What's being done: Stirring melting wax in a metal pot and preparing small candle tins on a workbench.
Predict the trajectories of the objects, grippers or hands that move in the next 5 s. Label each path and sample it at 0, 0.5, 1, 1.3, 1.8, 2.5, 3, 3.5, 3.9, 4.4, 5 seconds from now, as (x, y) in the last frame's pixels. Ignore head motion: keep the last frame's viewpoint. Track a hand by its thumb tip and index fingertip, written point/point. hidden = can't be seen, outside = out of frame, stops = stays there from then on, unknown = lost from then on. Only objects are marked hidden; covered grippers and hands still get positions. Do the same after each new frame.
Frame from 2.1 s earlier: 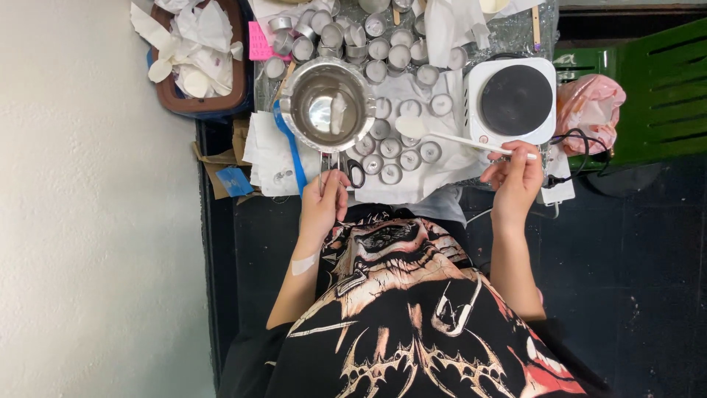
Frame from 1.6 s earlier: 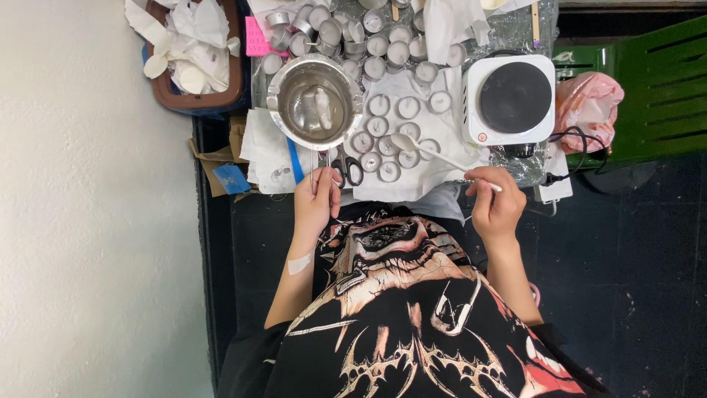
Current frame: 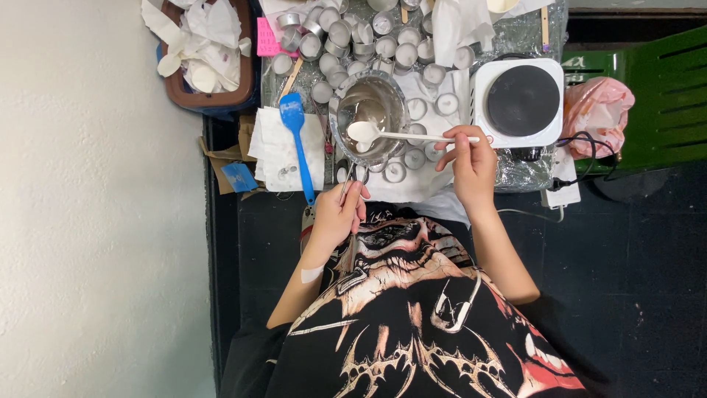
steel melting pot with wire handle: (371, 118) (328, 107) (315, 107) (324, 108) (346, 113) (328, 108) (316, 107) (343, 110) (351, 112) (323, 107) (319, 107)
long white plastic spoon: (408, 136) (443, 119) (425, 140) (437, 123) (396, 133) (423, 136) (421, 146) (410, 130) (398, 135) (423, 132) (422, 138)
left hand: (359, 185)/(367, 199) (332, 173)/(346, 185) (322, 171)/(336, 183) (331, 175)/(342, 185) (347, 182)/(355, 193) (339, 177)/(346, 186) (329, 174)/(337, 182) (343, 179)/(349, 187) (349, 182)/(353, 191) (331, 174)/(338, 183) (329, 175)/(335, 182)
right hand: (460, 136)/(449, 136) (504, 129)/(488, 129) (459, 154)/(455, 154) (498, 132)/(484, 130) (434, 133)/(424, 134) (483, 134)/(468, 137) (459, 154)/(451, 156) (465, 132)/(454, 131) (438, 133)/(430, 133) (484, 130)/(467, 133) (473, 138)/(462, 139)

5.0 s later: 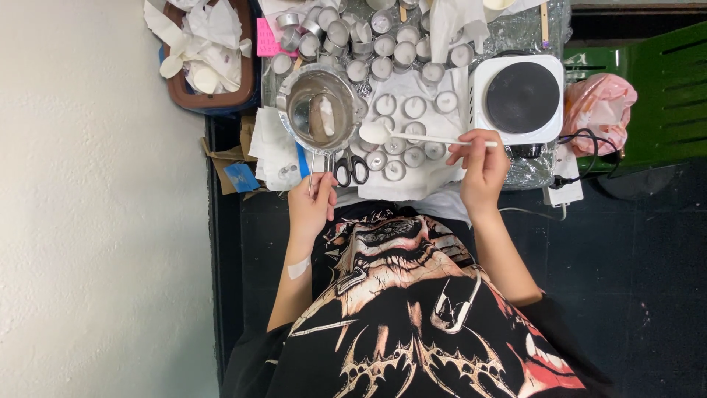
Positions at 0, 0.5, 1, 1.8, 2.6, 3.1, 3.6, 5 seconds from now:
steel melting pot with wire handle: (320, 108) (346, 115) (340, 113) (327, 108) (350, 114) (324, 107) (327, 108) (334, 107)
long white plastic spoon: (423, 138) (388, 138) (408, 137) (433, 155) (398, 138) (438, 146) (434, 148) (454, 143)
left hand: (330, 175)/(336, 183) (351, 185)/(351, 189) (346, 181)/(347, 186) (338, 177)/(339, 182) (351, 184)/(352, 190) (335, 176)/(335, 181) stops
right hand: (474, 139)/(463, 140) (422, 143)/(414, 144) (466, 131)/(450, 135) (476, 161)/(465, 162) (449, 132)/(437, 134) (493, 147)/(478, 148) (482, 153)/(470, 153) (507, 149)/(493, 149)

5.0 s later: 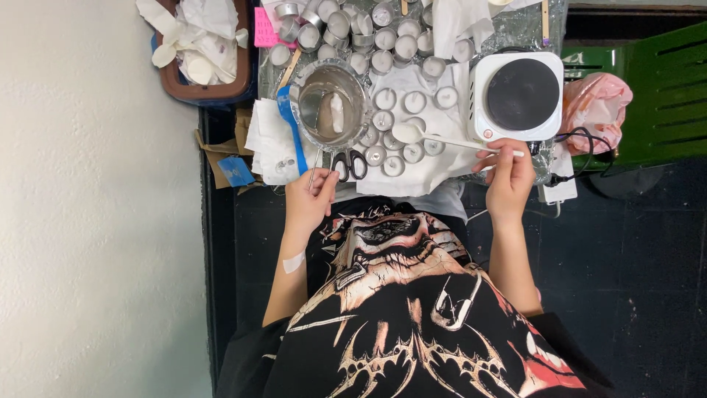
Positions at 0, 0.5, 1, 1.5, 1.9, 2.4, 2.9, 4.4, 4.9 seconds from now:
steel melting pot with wire handle: (331, 104) (337, 106) (365, 115) (361, 111) (325, 103) (342, 107) (368, 115) (322, 102) (345, 105)
long white plastic spoon: (452, 140) (456, 138) (407, 138) (422, 136) (477, 142) (476, 141) (409, 141) (442, 128) (415, 132)
left hand: (337, 175)/(336, 178) (340, 178)/(338, 181) (355, 185)/(353, 188) (353, 183)/(352, 186) (334, 176)/(333, 179) (343, 179)/(342, 182) (357, 186)/(354, 188) (332, 174)/(331, 179) (345, 179)/(343, 182)
right hand: (505, 147)/(491, 147) (510, 147)/(498, 146) (444, 144)/(434, 147) (486, 134)/(467, 136) (532, 154)/(518, 152) (522, 164)/(512, 159) (447, 153)/(439, 153) (487, 146)/(478, 140) (474, 137)/(460, 135)

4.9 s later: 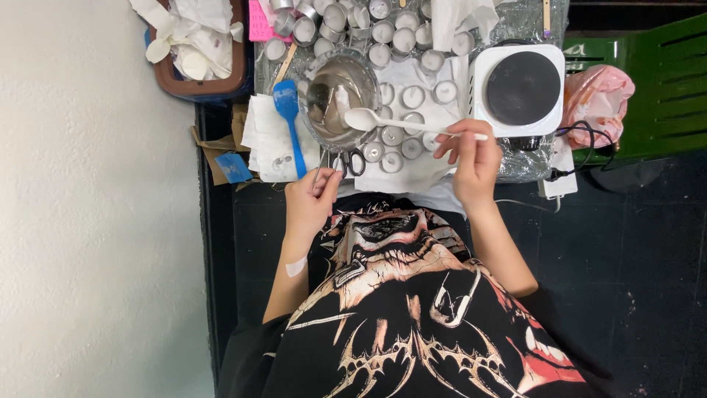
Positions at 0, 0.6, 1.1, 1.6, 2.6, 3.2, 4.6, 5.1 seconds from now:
steel melting pot with wire handle: (339, 99) (354, 105) (336, 99) (338, 101) (369, 109) (356, 109) (379, 121) (373, 115)
long white plastic spoon: (411, 126) (403, 128) (472, 132) (478, 134) (411, 135) (467, 149) (425, 142) (440, 139)
left hand: (340, 175)/(338, 177) (349, 179)/(348, 181) (338, 173)/(338, 177) (339, 174)/(338, 177) (359, 178)/(355, 181) (350, 178)/(347, 181) (357, 188)/(353, 188) (354, 183)/(349, 185)
right hand: (471, 131)/(456, 129) (462, 123)/(445, 126) (527, 144)/(512, 142) (533, 150)/(520, 146) (466, 133)/(452, 133) (526, 155)/(511, 154) (464, 156)/(455, 157) (505, 143)/(487, 144)

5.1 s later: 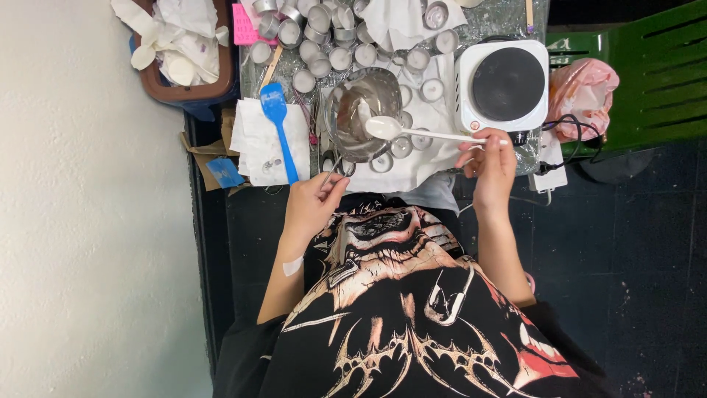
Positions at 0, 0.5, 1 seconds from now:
steel melting pot with wire handle: (363, 114) (343, 107) (353, 112)
long white plastic spoon: (431, 135) (460, 158) (452, 142)
left hand: (347, 182)/(342, 184) (334, 175)/(331, 176) (342, 178)/(339, 181)
right hand: (495, 137)/(477, 138) (507, 166)/(495, 163) (516, 146)/(500, 145)

